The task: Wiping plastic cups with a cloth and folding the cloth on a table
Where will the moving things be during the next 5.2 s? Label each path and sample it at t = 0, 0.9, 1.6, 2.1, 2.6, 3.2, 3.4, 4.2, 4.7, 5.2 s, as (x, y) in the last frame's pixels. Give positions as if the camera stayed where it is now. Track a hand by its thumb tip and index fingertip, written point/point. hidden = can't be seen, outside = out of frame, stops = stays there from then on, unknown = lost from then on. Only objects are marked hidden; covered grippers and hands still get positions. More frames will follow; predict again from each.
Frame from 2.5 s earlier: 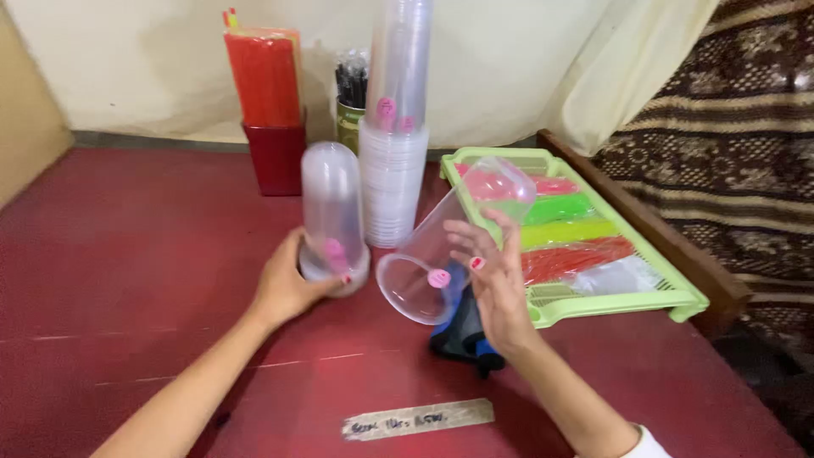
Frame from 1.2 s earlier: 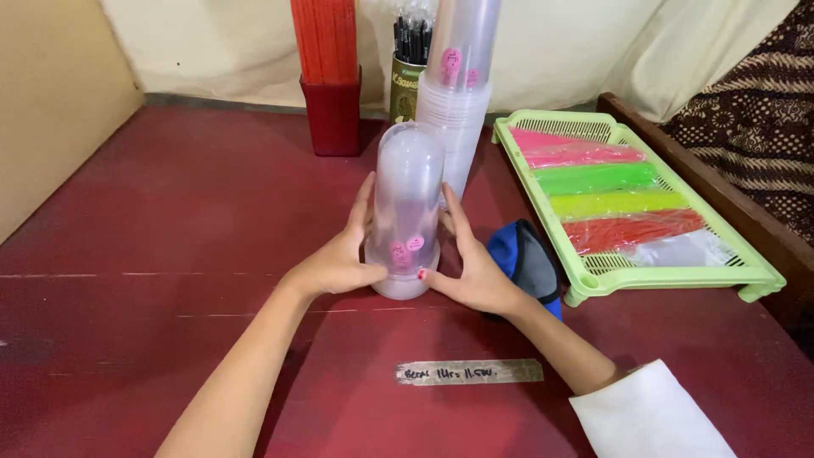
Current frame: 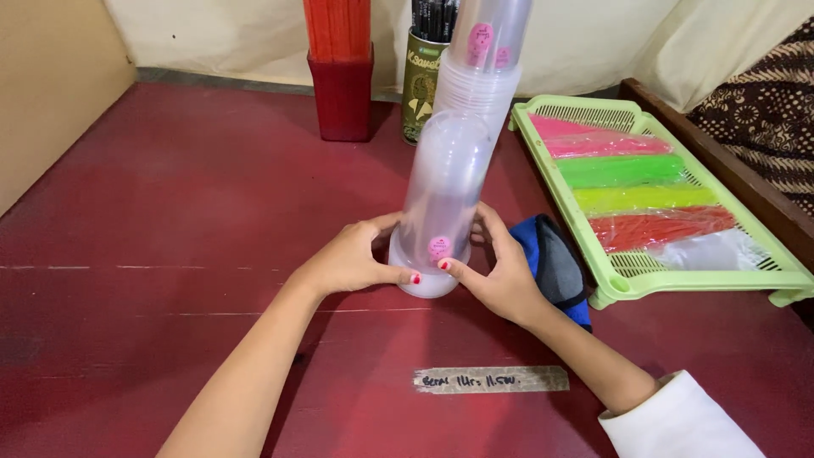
clear plastic cup with pink sticker: (444, 191) (439, 210) (447, 207) (436, 219) (459, 212) (458, 209) (454, 209) (490, 213) (443, 234) (435, 217)
short stack of clear plastic cups: (439, 214) (435, 229) (444, 228) (434, 242) (455, 230) (452, 231) (450, 231) (479, 225) (439, 250) (433, 237)
left hand: (427, 288)/(420, 220) (422, 294)/(402, 226) (408, 221)/(424, 243) (400, 233)/(422, 266) (392, 215)/(424, 239) (402, 241)/(419, 273) (407, 234)/(422, 271) (402, 235)/(423, 241) (395, 232)/(424, 264) (384, 237)/(409, 268)
right hand: (437, 261)/(461, 198) (439, 274)/(472, 204) (460, 231)/(445, 239) (443, 235)/(435, 245) (471, 218)/(454, 226) (475, 216)/(450, 219) (477, 211)/(450, 215) (467, 233)/(437, 237) (471, 230)/(438, 236) (467, 221)/(433, 230)

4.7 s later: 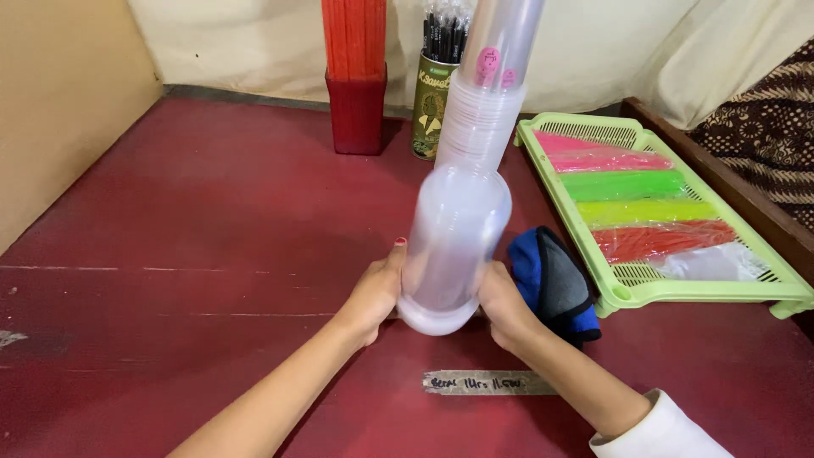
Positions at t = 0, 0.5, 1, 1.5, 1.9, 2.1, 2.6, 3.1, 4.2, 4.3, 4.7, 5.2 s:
clear plastic cup with pink sticker: (454, 242) (447, 226) (405, 196) (390, 194) (430, 182) (427, 181) (399, 142) (394, 130) stops
short stack of clear plastic cups: (450, 257) (444, 245) (408, 214) (397, 207) (427, 200) (425, 198) (397, 160) (393, 148) stops
tall stack of clear plastic cups: (486, 92) (486, 92) (486, 92) (486, 92) (486, 92) (486, 92) (486, 92) (486, 92) (498, 83) (497, 83) (500, 92) (504, 97)
clear plastic cup with pink sticker: (500, 46) (500, 46) (500, 46) (500, 46) (500, 46) (500, 46) (500, 46) (500, 46) (510, 11) (514, 10) (522, 14) (523, 28)
left hand: (408, 239)/(436, 270) (398, 244)/(421, 274) (380, 230)/(396, 236) (394, 260)/(385, 251) (409, 271)/(389, 217) (411, 280)/(386, 248) (399, 269)/(373, 216) (392, 257)/(388, 219) (514, 96)/(435, 65) (523, 95)/(434, 63) (506, 105)/(449, 71) (536, 117)/(448, 62)
right hand: (481, 238)/(449, 244) (478, 229)/(444, 238) (415, 291)/(447, 219) (447, 255)/(445, 205) (453, 255)/(457, 227) (445, 265)/(448, 252) (425, 277)/(407, 235) (409, 255)/(393, 219) outside outside (485, 12)/(545, 9) (492, 24)/(534, 15)

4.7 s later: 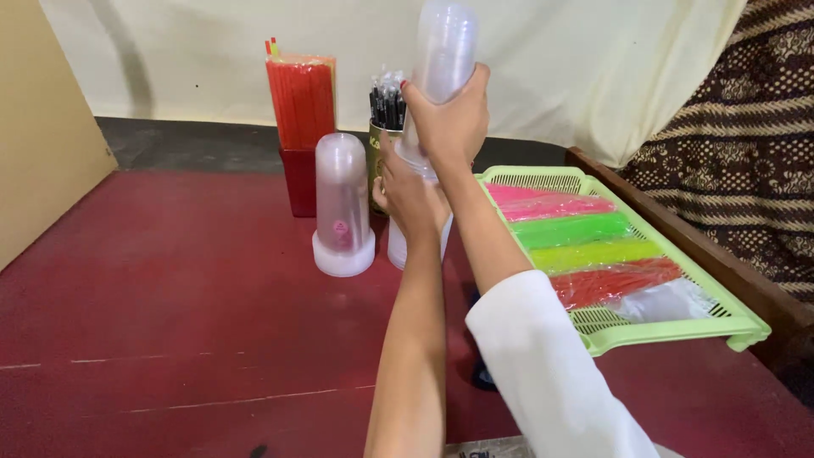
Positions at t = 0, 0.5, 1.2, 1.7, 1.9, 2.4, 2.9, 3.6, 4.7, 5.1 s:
tall stack of clear plastic cups: (430, 150) (433, 155) (441, 156) (426, 148) (428, 150) (428, 159) (434, 162) (442, 157) (451, 159) (447, 166)
clear plastic cup with pink sticker: (441, 83) (442, 95) (448, 93) (438, 92) (437, 97) (436, 96) (441, 99) (447, 100) (460, 98) (457, 99)
left hand: (440, 161)/(383, 133) (465, 171)/(381, 126) (467, 180)/(401, 131) (431, 172)/(380, 144) (439, 171)/(390, 144) (451, 183)/(403, 144) (451, 189)/(402, 151) (454, 184)/(421, 150) (462, 192)/(422, 152) (458, 199)/(414, 148)
right hand: (406, 82)/(461, 78) (411, 93)/(450, 84) (438, 108)/(434, 90) (385, 128)/(487, 66) (397, 130)/(460, 81) (407, 139)/(439, 83) (427, 150)/(428, 104) (405, 131)/(461, 84) (414, 134)/(480, 82) (427, 145)/(491, 76)

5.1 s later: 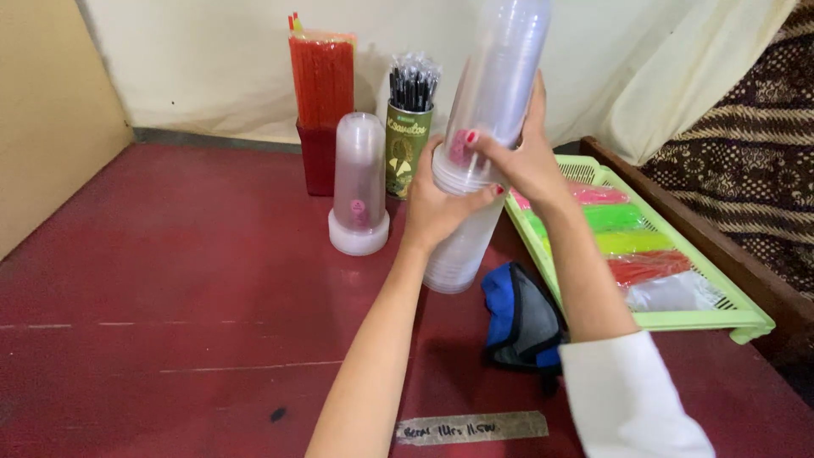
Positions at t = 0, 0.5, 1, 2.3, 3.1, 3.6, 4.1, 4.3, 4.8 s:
tall stack of clear plastic cups: (480, 158) (478, 158) (475, 159) (476, 164) (516, 170) (532, 195) (553, 204) (560, 200) (543, 212)
clear plastic cup with pink sticker: (499, 89) (493, 90) (489, 90) (491, 97) (541, 99) (586, 94) (666, 76) (707, 66) outside
left hand: (492, 193)/(448, 138) (495, 188)/(450, 141) (486, 178)/(441, 137) (480, 182)/(445, 133) (527, 225)/(467, 160) (525, 255)/(514, 181) (540, 267)/(521, 190) (551, 274)/(527, 191) (541, 269)/(508, 189)
right hand: (466, 136)/(534, 66) (500, 189)/(494, 140) (492, 178)/(492, 144) (488, 182)/(486, 143) (474, 148)/(567, 95) (529, 144)/(572, 102) (601, 100)/(699, 25) (643, 94)/(758, 17) outside

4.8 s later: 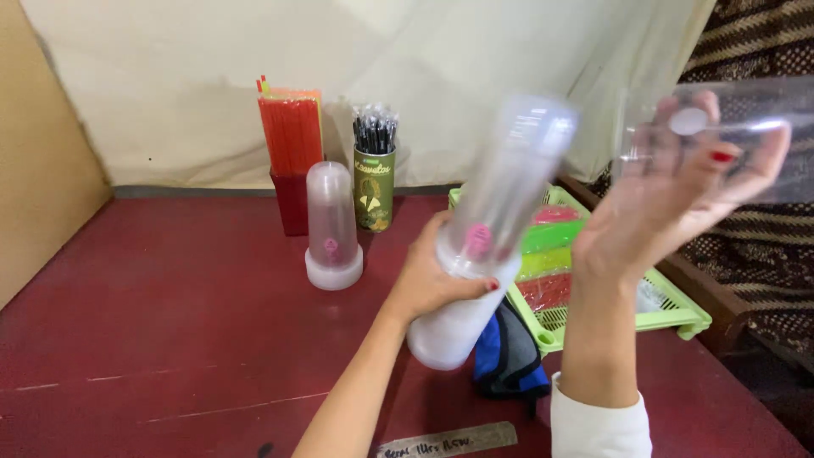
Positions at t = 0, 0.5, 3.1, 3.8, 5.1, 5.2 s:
tall stack of clear plastic cups: (487, 235) (436, 191) (419, 171) stops
clear plastic cup with pink sticker: (722, 140) (509, 148) (417, 264) (410, 307) (407, 302) (404, 301)
blue and gray cloth: (510, 356) (510, 356) (510, 356) (510, 356) (388, 350) (374, 353)
left hand: (492, 285)/(460, 216) (466, 210)/(409, 173) unknown
right hand: (708, 136)/(772, 123) (494, 164)/(513, 138) (395, 284)/(418, 251) (393, 375)/(403, 293) (404, 359)/(391, 327) (387, 368)/(371, 347)

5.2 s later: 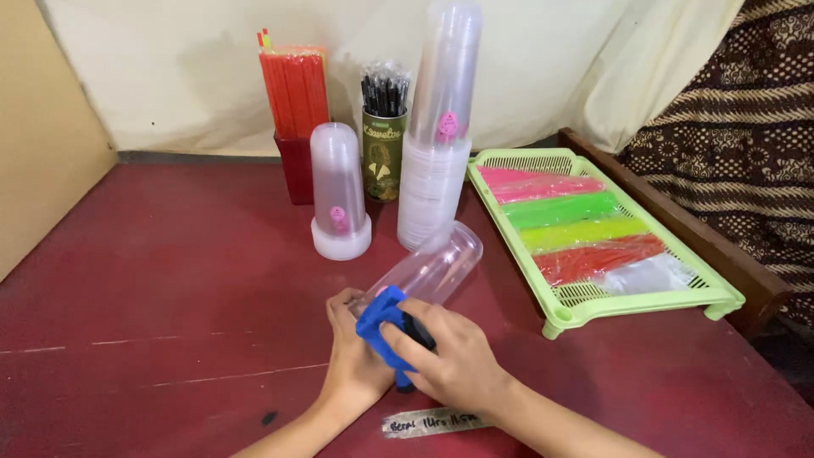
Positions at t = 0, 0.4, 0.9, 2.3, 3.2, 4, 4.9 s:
clear plastic cup with pink sticker: (421, 277) (416, 294) (407, 286) (415, 290) (425, 292) (410, 278) (383, 259)
blue and gray cloth: (392, 331) (467, 269) (454, 272) (441, 284) (485, 254) (386, 360) (416, 339)
left hand: (411, 339)/(381, 297) (425, 346)/(375, 294) (371, 312)/(369, 301) (348, 300)/(393, 324) (409, 339)/(377, 308) (330, 299)/(377, 299) (335, 289)/(353, 289)
right hand: (403, 346)/(387, 324) (468, 290)/(464, 256) (460, 292)/(451, 265) (446, 301)/(447, 282) (486, 268)/(491, 236) (383, 423)/(377, 366) (417, 352)/(403, 329)

